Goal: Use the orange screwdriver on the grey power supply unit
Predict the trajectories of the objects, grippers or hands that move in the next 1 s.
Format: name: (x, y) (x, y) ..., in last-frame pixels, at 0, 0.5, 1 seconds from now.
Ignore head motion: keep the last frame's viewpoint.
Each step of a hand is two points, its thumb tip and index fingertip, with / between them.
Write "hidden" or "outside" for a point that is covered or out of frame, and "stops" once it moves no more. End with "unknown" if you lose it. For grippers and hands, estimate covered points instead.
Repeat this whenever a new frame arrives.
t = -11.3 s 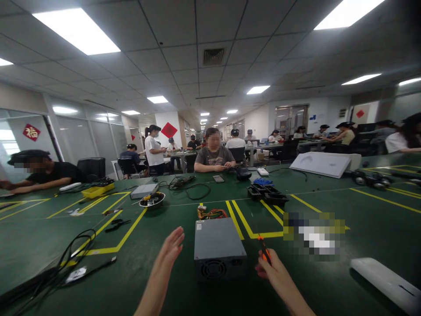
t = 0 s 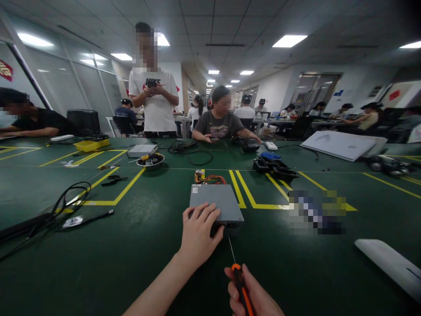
orange and black screwdriver: (239, 279) (277, 274) (265, 272)
right hand: (239, 266)/(226, 275) (271, 269)/(261, 256) (260, 280)/(258, 270)

